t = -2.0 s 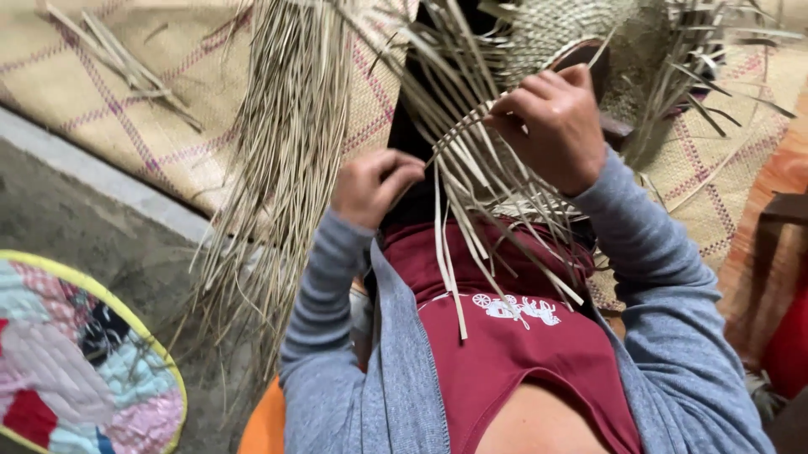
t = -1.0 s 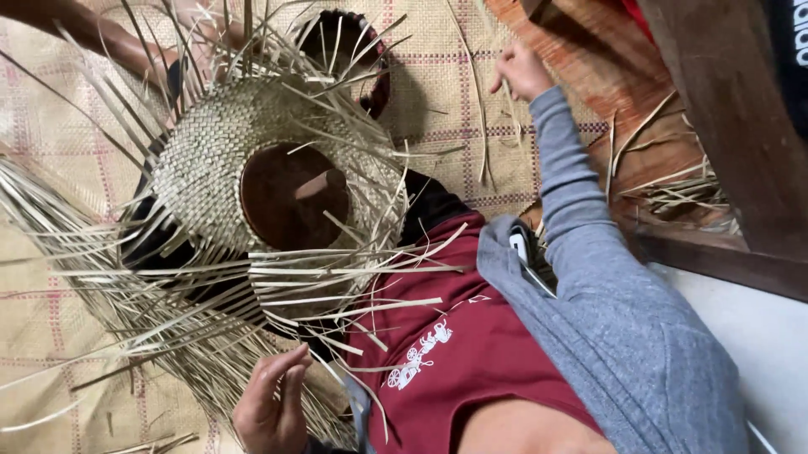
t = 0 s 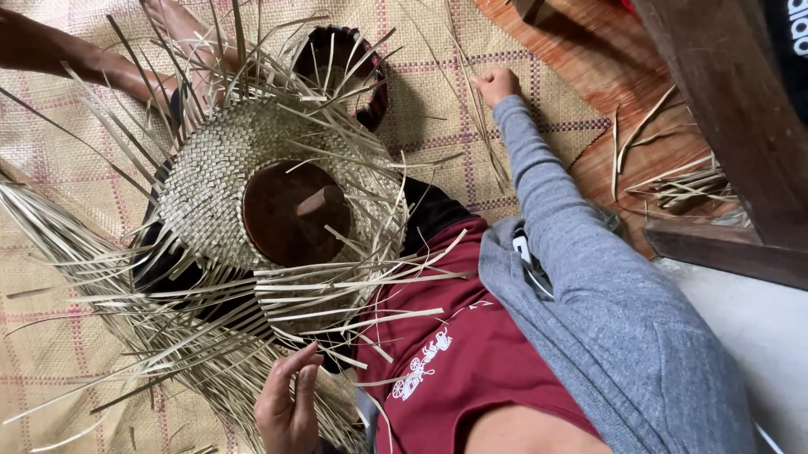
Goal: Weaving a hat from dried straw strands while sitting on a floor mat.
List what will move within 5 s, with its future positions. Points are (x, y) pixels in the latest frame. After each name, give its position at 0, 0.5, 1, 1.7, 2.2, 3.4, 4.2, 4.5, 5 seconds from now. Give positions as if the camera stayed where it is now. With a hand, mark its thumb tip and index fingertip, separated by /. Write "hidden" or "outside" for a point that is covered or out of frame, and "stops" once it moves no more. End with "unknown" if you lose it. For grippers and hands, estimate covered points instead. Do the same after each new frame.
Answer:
partly woven straw hat on wooden form: (287, 199) (287, 199) (287, 199) (287, 199) (287, 199) (266, 188) (277, 187) (275, 177) (272, 172)
single dried straw strand: (476, 95) (477, 97) (492, 91) (361, 314) (287, 281) (244, 357) (257, 324) (248, 293) (244, 297)
left hand: (314, 369)/(315, 349) (317, 367)/(319, 347) (315, 374)/(316, 356) (375, 378)/(373, 356) (275, 434)/(285, 415) outside (264, 406)/(266, 400) (275, 380)/(274, 375) (268, 362)/(269, 357)
right hand: (476, 81)/(487, 89) (476, 86)/(484, 91) (486, 62)/(492, 50) (355, 292)/(347, 296) (306, 128)/(293, 125) (255, 399)/(249, 404) (263, 377)/(264, 373) (251, 361)/(248, 351) (251, 360)/(247, 351)

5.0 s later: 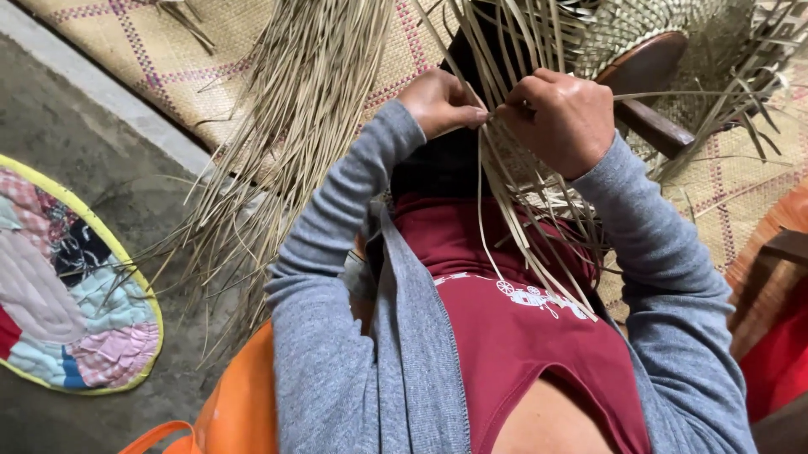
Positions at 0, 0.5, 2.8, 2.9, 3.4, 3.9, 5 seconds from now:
partly woven straw hat on wooden form: (634, 61) (637, 58) (624, 56) (632, 41) (636, 54) (633, 56) (638, 63)
single dried straw strand: (621, 97) (623, 94) (550, 67) (535, 74) (511, 88) hidden hidden

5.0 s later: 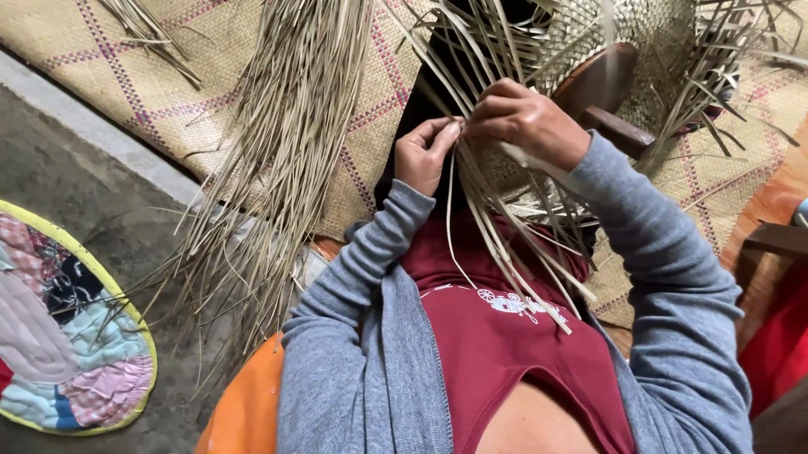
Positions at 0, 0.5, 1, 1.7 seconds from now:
left hand: (455, 132)/(460, 123) (461, 133)/(462, 122) (465, 133)/(467, 117) (471, 126)/(472, 117)
right hand: (478, 132)/(466, 131) (473, 118)/(473, 116) (470, 98)/(473, 93) (477, 102)/(479, 96)

